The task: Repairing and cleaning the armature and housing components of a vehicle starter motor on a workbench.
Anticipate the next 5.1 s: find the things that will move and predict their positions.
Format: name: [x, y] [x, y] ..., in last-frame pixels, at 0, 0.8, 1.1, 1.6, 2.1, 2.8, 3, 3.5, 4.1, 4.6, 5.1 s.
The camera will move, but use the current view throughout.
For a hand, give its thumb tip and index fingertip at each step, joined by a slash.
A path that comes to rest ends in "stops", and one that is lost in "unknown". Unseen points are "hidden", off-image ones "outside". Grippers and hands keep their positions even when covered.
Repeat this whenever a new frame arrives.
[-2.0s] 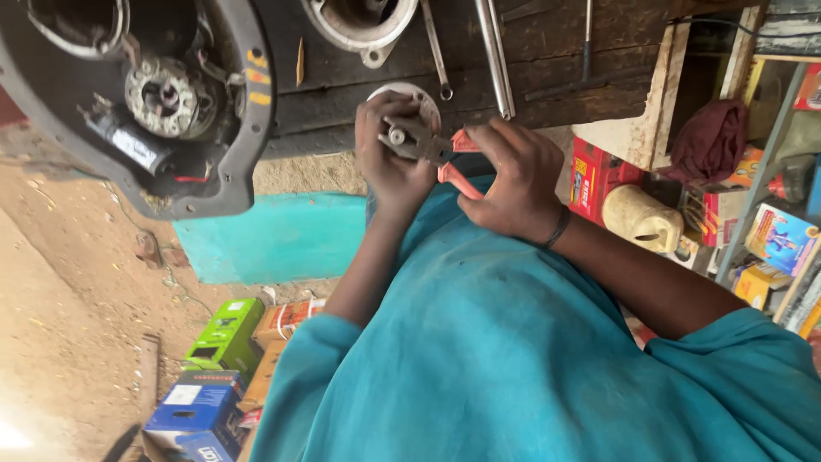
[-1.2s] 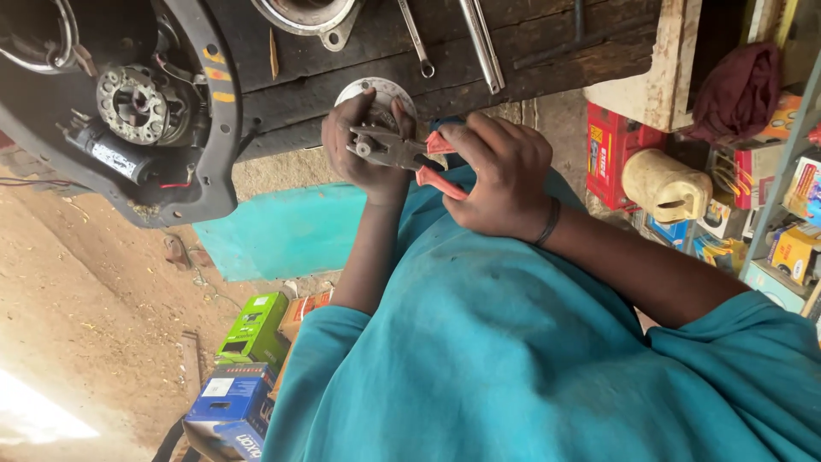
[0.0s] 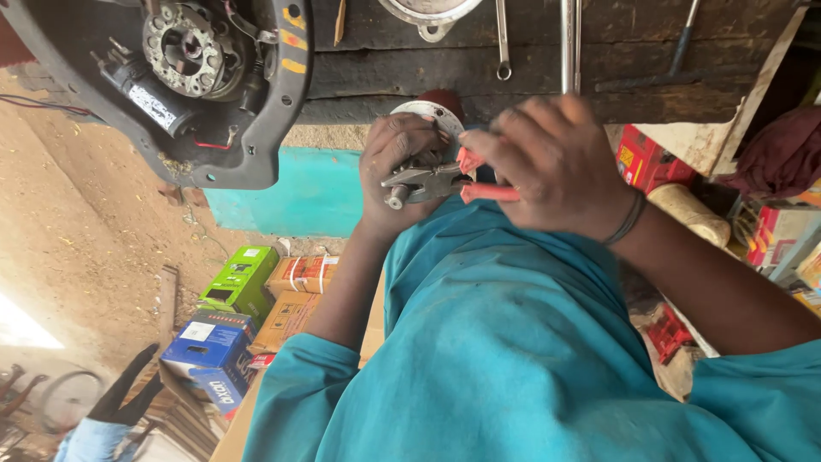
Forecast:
red-handled pliers: [459, 180] [515, 119] [509, 123] [489, 135] [485, 132] [489, 132] [489, 132] [490, 129] [488, 134] [492, 125] [494, 117]
starter motor armature: [423, 144] [455, 126] [452, 121] [439, 131] [431, 127] [433, 127] [433, 122] [434, 116] [430, 126] [432, 117] [430, 110]
round metal plate: [430, 122] [435, 100] [430, 98] [433, 96] [447, 89] [453, 91] [442, 90] [453, 82] [447, 87] [462, 84] [457, 83]
starter pinion drive gear: [408, 177] [439, 137] [440, 132] [432, 139] [429, 131] [430, 133] [432, 129] [433, 123] [430, 130] [433, 125] [436, 125]
left hand: [462, 183]/[440, 144] [471, 155]/[440, 96] [474, 143]/[436, 92] [466, 146]/[441, 95] [461, 115]/[433, 85] [464, 135]/[446, 103] [485, 131]/[466, 104] [478, 117]/[453, 98] [466, 96]/[444, 88] [478, 149]/[465, 116] [461, 132]/[439, 88]
right hand: [463, 192]/[473, 132] [522, 141]/[536, 121] [506, 142]/[506, 132] [491, 154]/[498, 149] [478, 156]/[491, 147] [479, 155]/[501, 151] [478, 154]/[499, 149] [479, 149]/[498, 145] [481, 150]/[505, 147] [481, 149]/[501, 142] [489, 147]/[502, 135]

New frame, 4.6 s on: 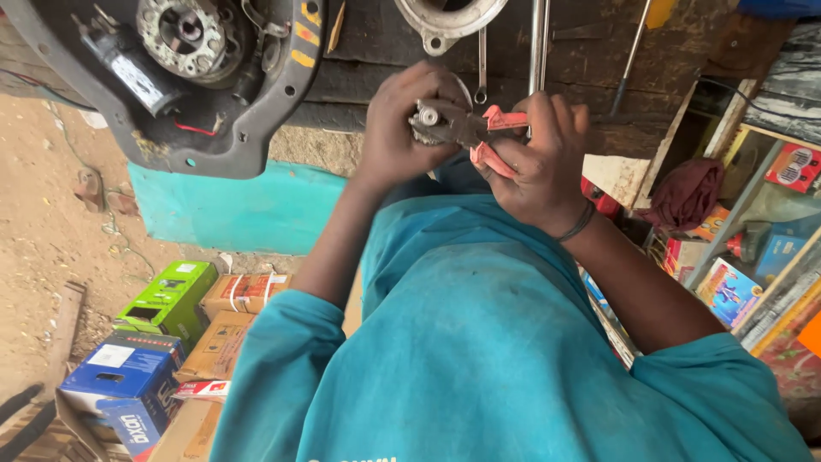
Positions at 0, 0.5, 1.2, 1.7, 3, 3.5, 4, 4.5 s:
red-handled pliers: [480, 132] [483, 125] [478, 118] [488, 132] [496, 125] stops
round metal plate: [457, 90] [456, 88] [437, 106] stops
left hand: [466, 152]/[459, 119] [454, 134]/[441, 88] [412, 92]/[422, 93] [413, 93]/[423, 83] [418, 103]/[427, 100] [434, 108]/[442, 99] [448, 110]/[451, 103] [447, 130]/[450, 120]
right hand: [468, 154]/[486, 149] [475, 152]/[489, 142] [497, 138]/[500, 123] [500, 146]/[512, 140] [503, 154]/[502, 138] [540, 144]/[537, 148] [514, 142]/[500, 131] [514, 149]/[506, 114]

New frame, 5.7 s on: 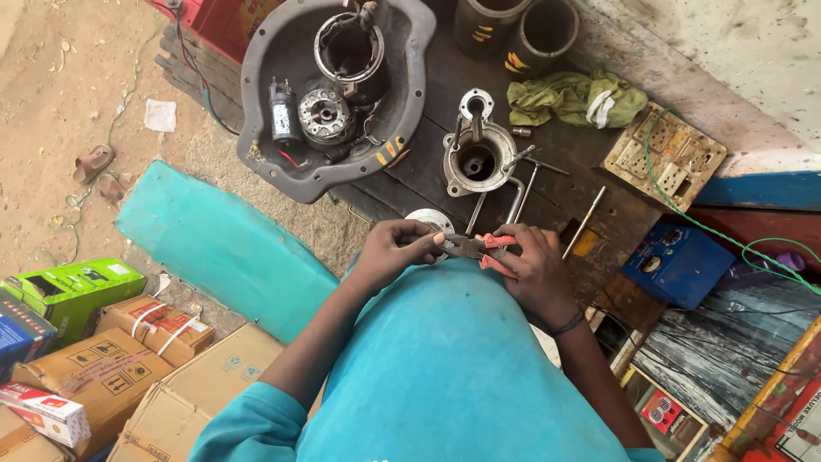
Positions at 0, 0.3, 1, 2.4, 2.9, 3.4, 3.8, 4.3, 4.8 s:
red-handled pliers: [480, 249] [479, 252] [485, 257] [501, 252] [505, 232] hidden hidden hidden [478, 223]
starter pinion drive gear: hidden hidden hidden hidden hidden hidden hidden [428, 236] [442, 247]
left hand: [435, 235]/[439, 240] [439, 239]/[440, 243] [439, 242]/[437, 241] [445, 233]/[439, 230] [446, 232]/[439, 232] [447, 230]/[447, 225] [445, 243]/[449, 229] [422, 248]/[443, 229] [426, 268]/[427, 208]
right hand: [484, 268]/[486, 251] [485, 269]/[483, 247] [491, 268]/[486, 251] [503, 274]/[496, 260] [499, 241]/[507, 227] [460, 239]/[459, 231] [363, 157]/[354, 143] [456, 238]/[438, 200] [424, 258]/[437, 222]

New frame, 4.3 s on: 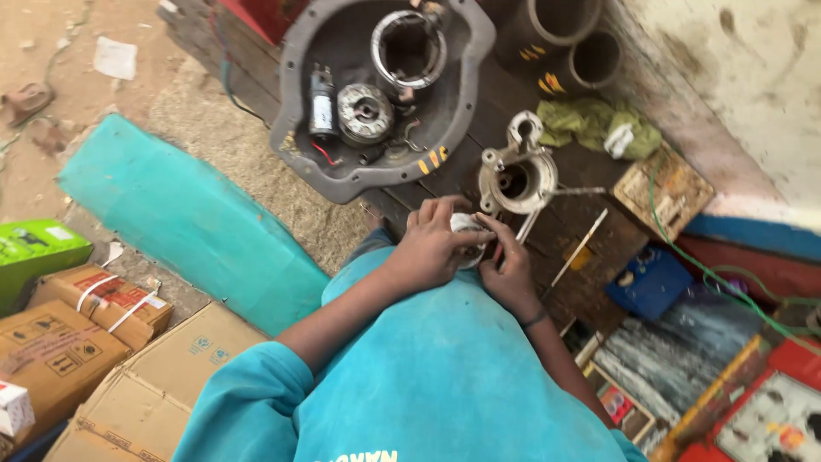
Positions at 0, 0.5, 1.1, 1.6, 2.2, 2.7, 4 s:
starter motor armature: [470, 241] [476, 258] [459, 263] [464, 257] [451, 233] [451, 233] [422, 244]
round metal plate: [466, 236] [459, 250] [459, 262] [460, 256] [452, 234] [442, 237] [432, 236]
starter pinion drive gear: [470, 246] [474, 258] [483, 278] [415, 160] [418, 139] stops
left hand: [465, 257]/[489, 241] [452, 275]/[459, 218] [451, 281]/[466, 244] [453, 284]/[467, 241] [454, 262]/[457, 227] [440, 263]/[440, 225] [432, 267]/[420, 231]
right hand: [493, 250]/[483, 213] [455, 266]/[475, 233] [482, 284]/[460, 265] [399, 186]/[393, 145] [402, 203]/[420, 173] [421, 272]/[456, 209] [418, 272]/[429, 213]

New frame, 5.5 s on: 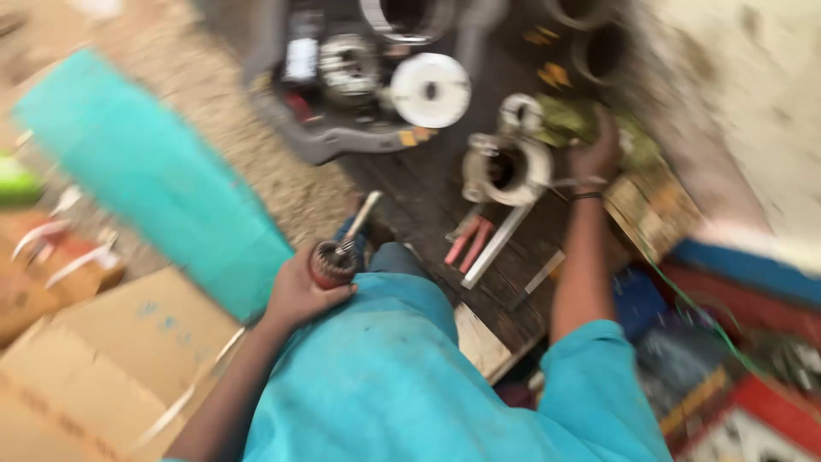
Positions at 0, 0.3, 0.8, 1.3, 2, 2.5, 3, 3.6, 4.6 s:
starter motor armature: [337, 258] [344, 268] [345, 286] [323, 331] outside [311, 340] outside [355, 412] [350, 331]
green cloth rag: [584, 128] [599, 117] [571, 251] [488, 239] [342, 387] [325, 280] [351, 328] [384, 451] [370, 326]
left hand: [356, 288]/[334, 249] [372, 292]/[332, 260] [378, 311]/[339, 270] [351, 337]/[307, 315] outside/[361, 412] [353, 355]/[312, 342] [276, 456]/[354, 459] [371, 431]/[393, 398] [340, 323]/[373, 297]
right hand: [574, 139]/[599, 115] [545, 117]/[558, 102] [538, 142]/[545, 120] [467, 214]/[455, 186] [327, 317]/[310, 346] [339, 279]/[331, 268] [304, 349]/[278, 329] [394, 353]/[374, 350] [368, 290]/[363, 252]

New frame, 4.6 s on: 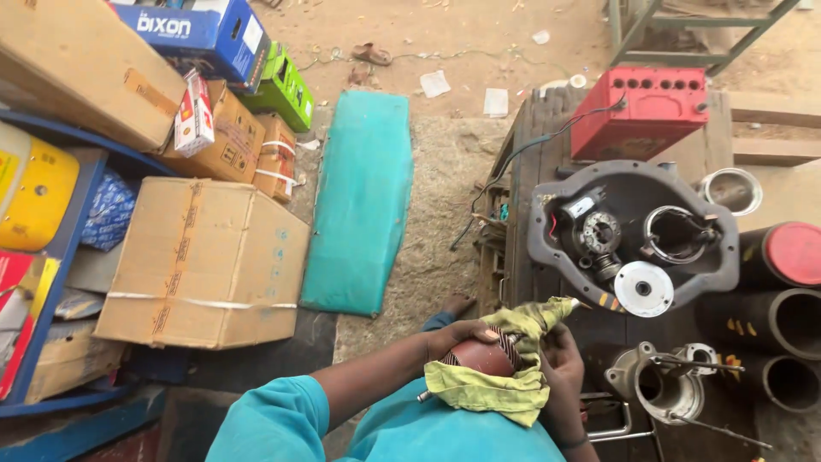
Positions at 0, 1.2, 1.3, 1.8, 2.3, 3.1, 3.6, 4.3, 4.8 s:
starter motor armature: [482, 355] [461, 348] [454, 353] [452, 348] [475, 341] [452, 396] [462, 387] [469, 363] [492, 354]
green cloth rag: [507, 366] [493, 358] [495, 356] [503, 328] [488, 362] [555, 339] [579, 313] [521, 357] [502, 374]
left hand: [492, 341]/[516, 354] [472, 358]/[455, 338] [472, 354]/[469, 351] [465, 314]/[491, 352] [469, 365]/[461, 333] [469, 377]/[494, 402] [484, 364]/[503, 389] [484, 339]/[508, 364] [494, 323]/[515, 351]
right hand: [530, 344]/[547, 321] [490, 320]/[490, 317] [492, 320]/[490, 315] [506, 325]/[507, 296] [501, 322]/[495, 321] [581, 364]/[586, 320] [547, 387]/[544, 358] [540, 358]/[544, 351] [505, 364]/[508, 335]

